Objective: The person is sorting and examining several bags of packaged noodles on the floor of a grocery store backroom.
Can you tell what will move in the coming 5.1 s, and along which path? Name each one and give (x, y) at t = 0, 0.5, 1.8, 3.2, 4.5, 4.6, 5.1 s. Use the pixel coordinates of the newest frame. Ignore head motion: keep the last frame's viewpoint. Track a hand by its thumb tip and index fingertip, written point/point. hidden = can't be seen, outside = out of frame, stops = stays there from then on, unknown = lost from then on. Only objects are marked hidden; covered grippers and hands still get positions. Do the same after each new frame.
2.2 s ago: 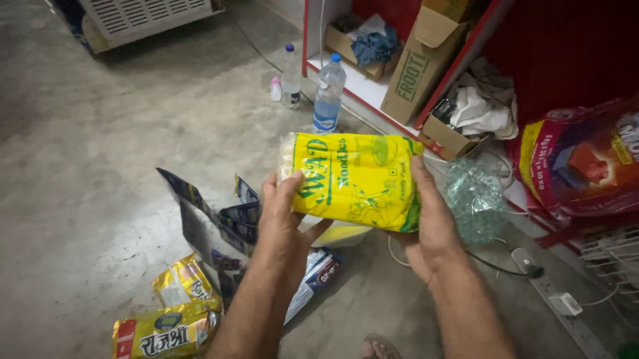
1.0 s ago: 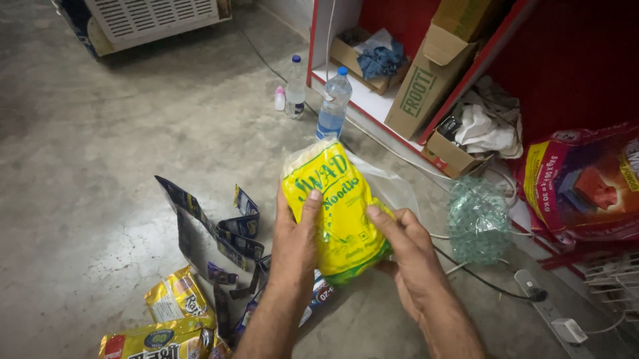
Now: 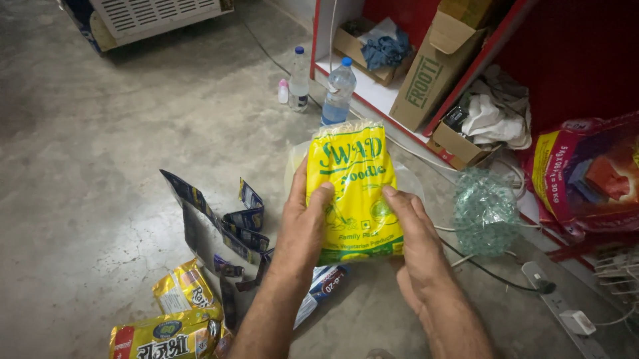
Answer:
yellow Swad noodles packet: (354, 193) (362, 193) (358, 193) (350, 204) (359, 228) (359, 229) (355, 234)
left hand: (327, 187)/(315, 156) (324, 176)/(330, 156) (319, 171)/(323, 153) (327, 179)/(323, 173) (323, 177)/(314, 204) (321, 178)/(313, 206) (310, 177)/(317, 201)
right hand: (394, 194)/(380, 192) (400, 197)/(380, 189) (397, 195)/(378, 186) (371, 219)/(386, 181) (398, 189)/(376, 203) stops

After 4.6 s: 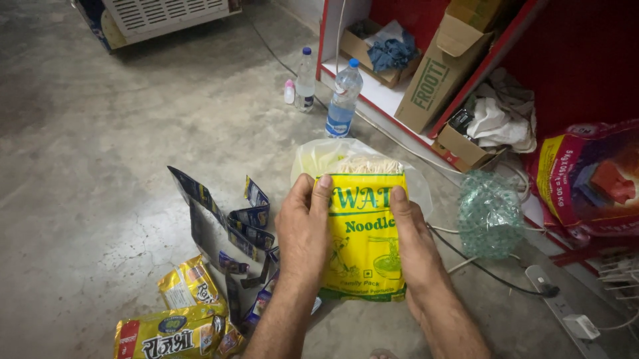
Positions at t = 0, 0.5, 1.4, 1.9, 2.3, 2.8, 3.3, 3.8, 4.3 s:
yellow Swad noodles packet: (363, 230) (359, 235) (365, 232) (367, 237) (369, 237) (372, 234) (356, 221) (349, 215) (324, 205)
left hand: (326, 179)/(318, 207) (314, 177)/(321, 201) (310, 178)/(314, 179) (324, 175)/(324, 200) (326, 174)/(320, 187) (324, 178)/(325, 192) (300, 172)/(316, 186) (307, 170)/(342, 183) (275, 161)/(311, 169)
right hand: (402, 191)/(380, 203) (400, 193)/(378, 196) (414, 190)/(371, 192) (413, 191)/(369, 197) (414, 189)/(370, 197) (415, 187)/(371, 194) (396, 194)/(368, 195) (391, 195)/(375, 180) (364, 208)/(355, 173)

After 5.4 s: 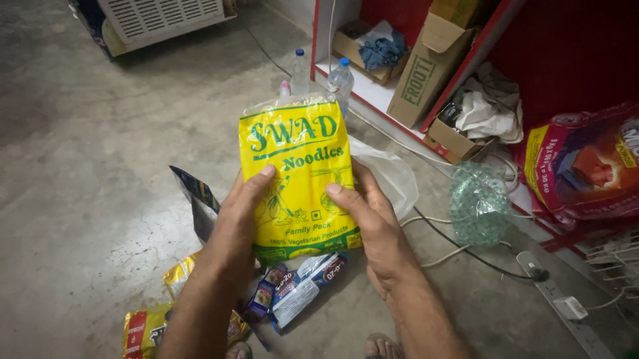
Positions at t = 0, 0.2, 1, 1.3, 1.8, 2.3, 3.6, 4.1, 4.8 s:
yellow Swad noodles packet: (300, 177) (301, 175) (303, 167) (307, 164) (303, 164) (300, 160) (291, 161) stops
left hand: (268, 171)/(286, 161) (268, 169)/(282, 154) (268, 159)/(285, 147) (274, 158)/(289, 139) (272, 156)/(287, 141) (265, 152)/(283, 137) (256, 148)/(274, 140) (258, 149)/(277, 142) (267, 155)/(278, 143)
right hand: (334, 188)/(333, 158) (339, 181)/(331, 157) (342, 174)/(336, 154) (344, 168)/(336, 148) (343, 166)/(336, 148) (340, 165)/(336, 147) (330, 170)/(327, 154) (314, 183)/(335, 155) (313, 184)/(334, 151)

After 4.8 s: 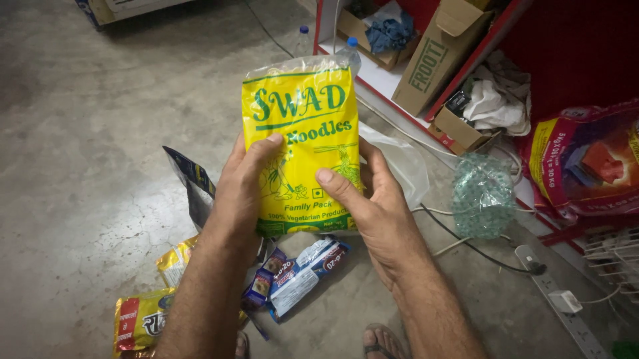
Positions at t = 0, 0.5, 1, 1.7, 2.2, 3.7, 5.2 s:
yellow Swad noodles packet: (302, 148) (306, 154) (284, 151) (280, 153) (296, 165) (285, 182) (297, 176)
left hand: (274, 139)/(285, 126) (275, 151)/(284, 134) (251, 146)/(259, 134) (244, 143)/(266, 142) (259, 159)/(274, 156) (294, 153)/(255, 143) (268, 161)/(270, 141)
right hand: (324, 173)/(345, 138) (332, 165)/(348, 141) (330, 167)/(344, 145) (313, 184)/(334, 161) (305, 197)/(332, 162) (326, 203)/(304, 171) (322, 177)/(332, 160)

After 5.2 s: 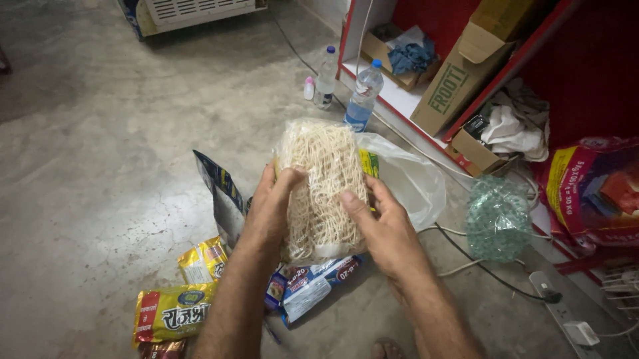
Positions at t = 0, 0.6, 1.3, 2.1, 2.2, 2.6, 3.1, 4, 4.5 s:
yellow Swad noodles packet: (321, 189) (330, 212) (332, 219) (340, 216) (341, 215) (343, 214) (331, 240) (337, 241) (347, 241)
left hand: (297, 175)/(297, 155) (319, 177)/(305, 161) (329, 170)/(323, 167) (301, 176)/(324, 165) (300, 175)/(314, 166) (306, 180)/(311, 167) (312, 181)/(311, 182) (312, 175)/(317, 185) (337, 174)/(328, 177)
right hand: (347, 192)/(354, 177) (360, 190)/(354, 183) (333, 200)/(371, 164) (366, 181)/(369, 163) (368, 181)/(357, 169) (384, 180)/(347, 180) (349, 192)/(372, 183) (363, 202)/(355, 182) (373, 201)/(347, 198)

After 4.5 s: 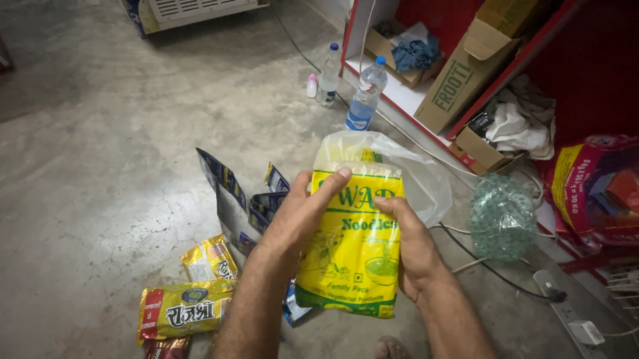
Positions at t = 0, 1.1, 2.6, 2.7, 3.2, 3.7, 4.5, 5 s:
yellow Swad noodles packet: (353, 239) (351, 227) (364, 228) (364, 228) (362, 229) (365, 227) (359, 209) (356, 209)
left hand: (344, 173)/(334, 176) (323, 164)/(316, 171) (341, 178)/(342, 183) (341, 177)/(342, 182) (340, 177)/(341, 182) (367, 193)/(353, 184) (328, 177)/(335, 176) (329, 185)/(343, 190)
right hand: (381, 200)/(354, 196) (372, 198)/(357, 189) (402, 192)/(389, 201) (402, 195)/(385, 197) (403, 192)/(384, 196) (399, 191)/(383, 197) (389, 188)/(365, 195) (391, 189)/(374, 180)

